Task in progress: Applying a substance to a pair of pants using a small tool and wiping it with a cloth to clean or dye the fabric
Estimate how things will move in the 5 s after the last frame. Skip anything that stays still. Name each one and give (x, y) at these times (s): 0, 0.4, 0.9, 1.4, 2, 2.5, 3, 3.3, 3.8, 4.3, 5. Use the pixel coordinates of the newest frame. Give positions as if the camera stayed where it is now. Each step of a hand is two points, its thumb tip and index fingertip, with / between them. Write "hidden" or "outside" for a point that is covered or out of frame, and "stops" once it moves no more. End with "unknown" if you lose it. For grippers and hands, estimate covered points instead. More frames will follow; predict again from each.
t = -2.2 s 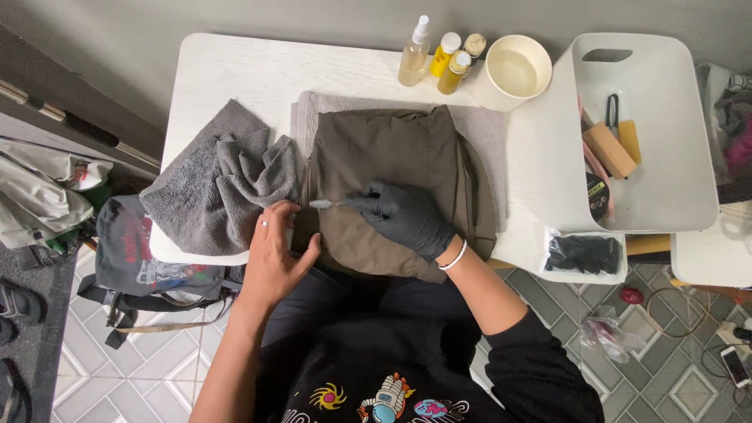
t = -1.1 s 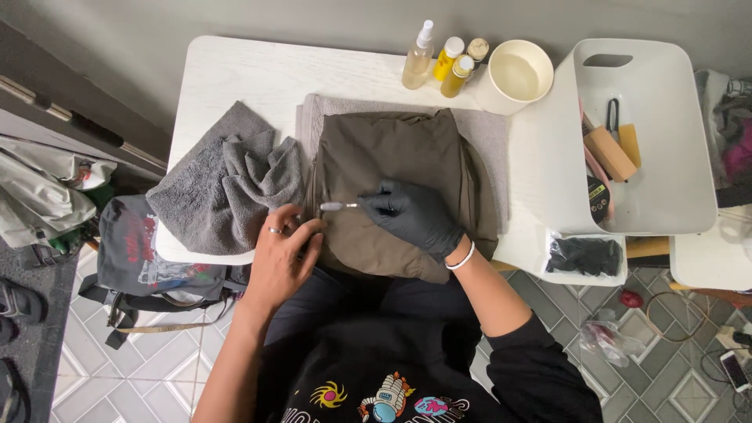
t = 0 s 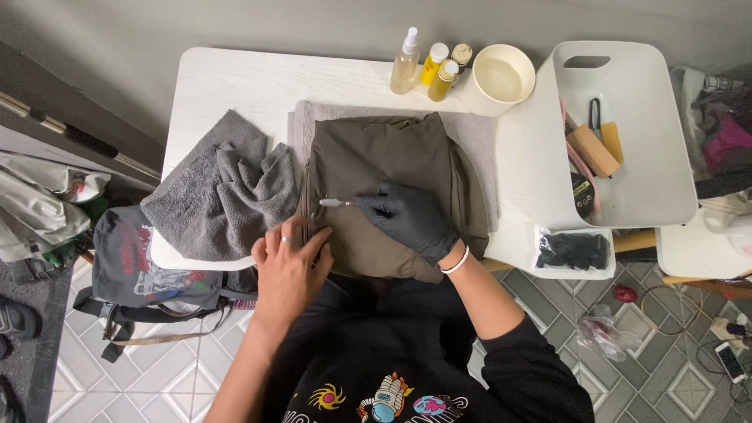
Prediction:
small clear toothbrush: (343, 203) (348, 203) (350, 197) (348, 208) (352, 205) (354, 212) (356, 211) (359, 199) (357, 209) (356, 215) (333, 203)
left hand: (328, 248)/(328, 237) (357, 279)/(341, 233) (347, 278)/(341, 232) (341, 281)/(341, 231) stops
right hand: (363, 205)/(358, 205) (368, 203)/(363, 202) (370, 199)/(363, 198) (369, 209)/(360, 204) (372, 204)/(365, 201) (370, 209)/(364, 206) (373, 210)/(366, 205) (379, 199)/(369, 197) (374, 209)/(367, 201) (371, 213)/(366, 207) (352, 203)/(345, 202)

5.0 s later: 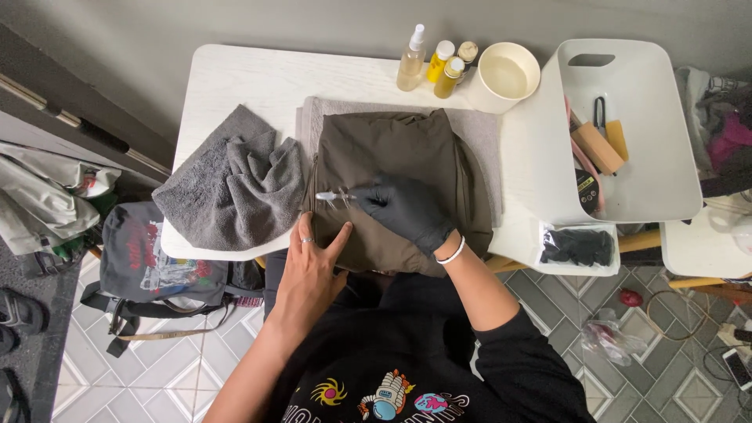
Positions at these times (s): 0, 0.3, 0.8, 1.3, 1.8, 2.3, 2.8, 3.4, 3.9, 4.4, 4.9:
small clear toothbrush: (340, 196) (339, 196) (350, 207) (364, 206) (370, 196) (374, 189) (374, 200) (378, 193) (373, 205) (363, 196) (357, 205)
right hand: (358, 195)/(351, 196) (354, 194)/(349, 194) (365, 206)/(358, 202) (381, 204)/(373, 201) (388, 195)/(380, 192) (392, 187)/(384, 184) (394, 200)/(384, 194) (394, 191)/(388, 200) (389, 205)/(384, 202) (381, 193)/(373, 195) (374, 206)/(365, 200)

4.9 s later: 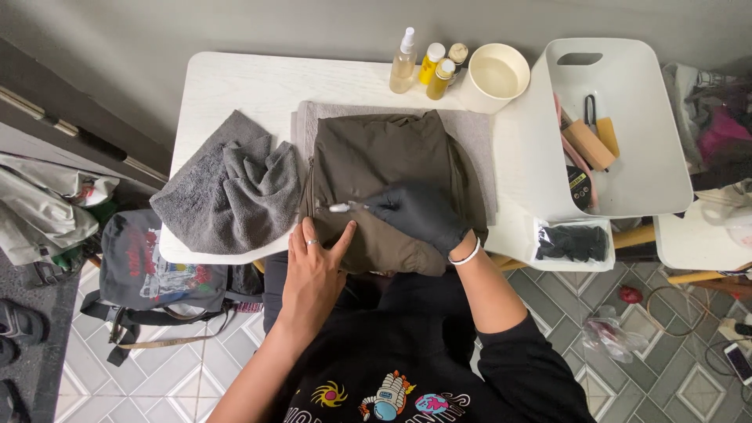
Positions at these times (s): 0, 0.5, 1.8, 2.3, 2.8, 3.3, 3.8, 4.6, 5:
small clear toothbrush: (353, 207) (358, 209) (338, 208) (343, 194) (362, 209) (371, 207) (373, 211) (379, 208) (377, 196)
right hand: (369, 207)/(360, 202) (373, 207)/(364, 204) (355, 208)/(348, 203) (363, 196)/(352, 195) (379, 209)/(375, 208) (387, 205)/(380, 201) (388, 204)/(383, 202) (393, 204)/(388, 199) (388, 192)/(387, 198)

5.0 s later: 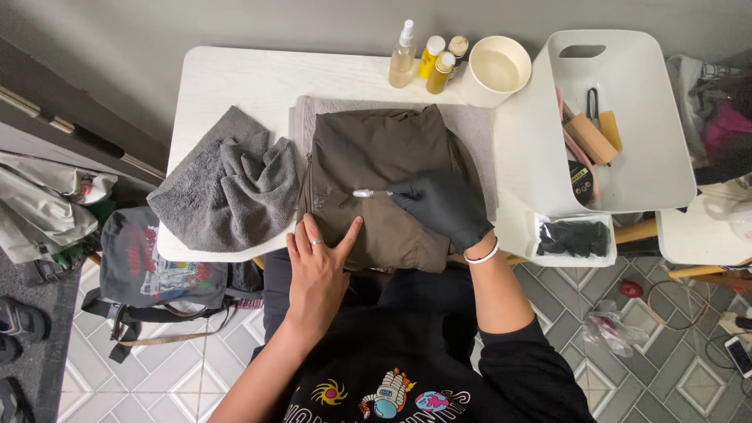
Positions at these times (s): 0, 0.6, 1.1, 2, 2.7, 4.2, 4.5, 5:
small clear toothbrush: (376, 193) (340, 204) (370, 204) (374, 199) (359, 194) (370, 151) stops
dark gray terry cloth: (226, 184) (226, 184) (226, 184) (226, 184) (226, 184) (226, 184) (224, 188) (202, 187)
left hand: (341, 277)/(356, 219) (341, 275)/(355, 218) (341, 275)/(355, 220) (336, 267)/(356, 219) (329, 255)/(357, 217) (252, 142)/(235, 127) (266, 127)/(246, 117) (134, 130)/(141, 157)
right hand: (386, 189)/(386, 195) (357, 202)/(354, 201) (388, 198)/(381, 201) (392, 196)/(390, 200) (375, 187)/(395, 209) (384, 164)/(378, 156) (385, 168)/(378, 162) (387, 172)/(378, 160)

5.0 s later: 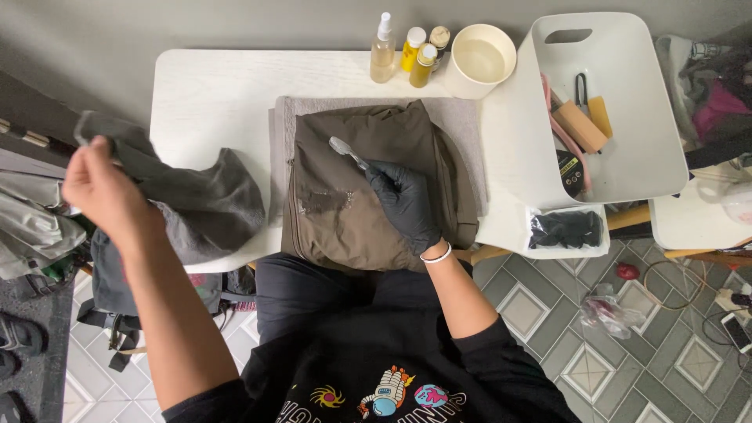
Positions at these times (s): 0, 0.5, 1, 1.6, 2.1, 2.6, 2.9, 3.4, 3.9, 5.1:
dark gray terry cloth: (182, 197) (192, 177) (194, 181) (200, 180) (197, 186) (214, 195) (214, 195) (204, 194) (218, 194) (205, 188)
left hand: (104, 143)/(112, 171) (209, 143)/(190, 119) (184, 152)/(185, 156) (259, 193)/(228, 171) (266, 175)/(259, 169) (360, 216)/(353, 203) (356, 239)/(345, 196) (282, 206)/(283, 184) (355, 231)/(345, 201) (306, 227)/(300, 201)
right hand: (371, 173)/(361, 161) (368, 176)/(360, 166) (363, 170)/(358, 170) (358, 172)/(361, 176) (363, 174)/(360, 174) (368, 169)/(363, 163) (362, 169)/(361, 161) (360, 175)/(367, 161) stops

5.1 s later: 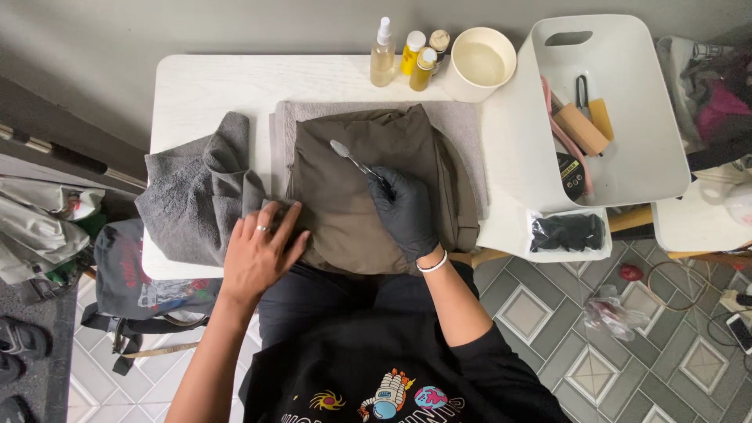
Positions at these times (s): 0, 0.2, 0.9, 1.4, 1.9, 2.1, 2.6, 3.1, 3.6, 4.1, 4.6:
small clear toothbrush: (351, 159) (350, 160) (368, 153) (364, 196) (352, 217) (356, 221) (359, 221) (361, 216) (367, 221) (373, 221) (378, 224)
left hand: (304, 232)/(298, 206) (277, 223)/(265, 200) (365, 229)/(340, 176) (366, 244)/(344, 171) (360, 245)/(351, 172) (362, 247)/(353, 172) stops
right hand: (369, 176)/(370, 165) (367, 178)/(368, 168) (390, 177)/(380, 162) (375, 209)/(371, 201) (364, 251)/(365, 222) (363, 248)/(361, 228) (366, 241)/(369, 224) (375, 238)/(362, 225) (383, 239)/(375, 231) (387, 240)/(382, 256) (397, 241)/(400, 270)

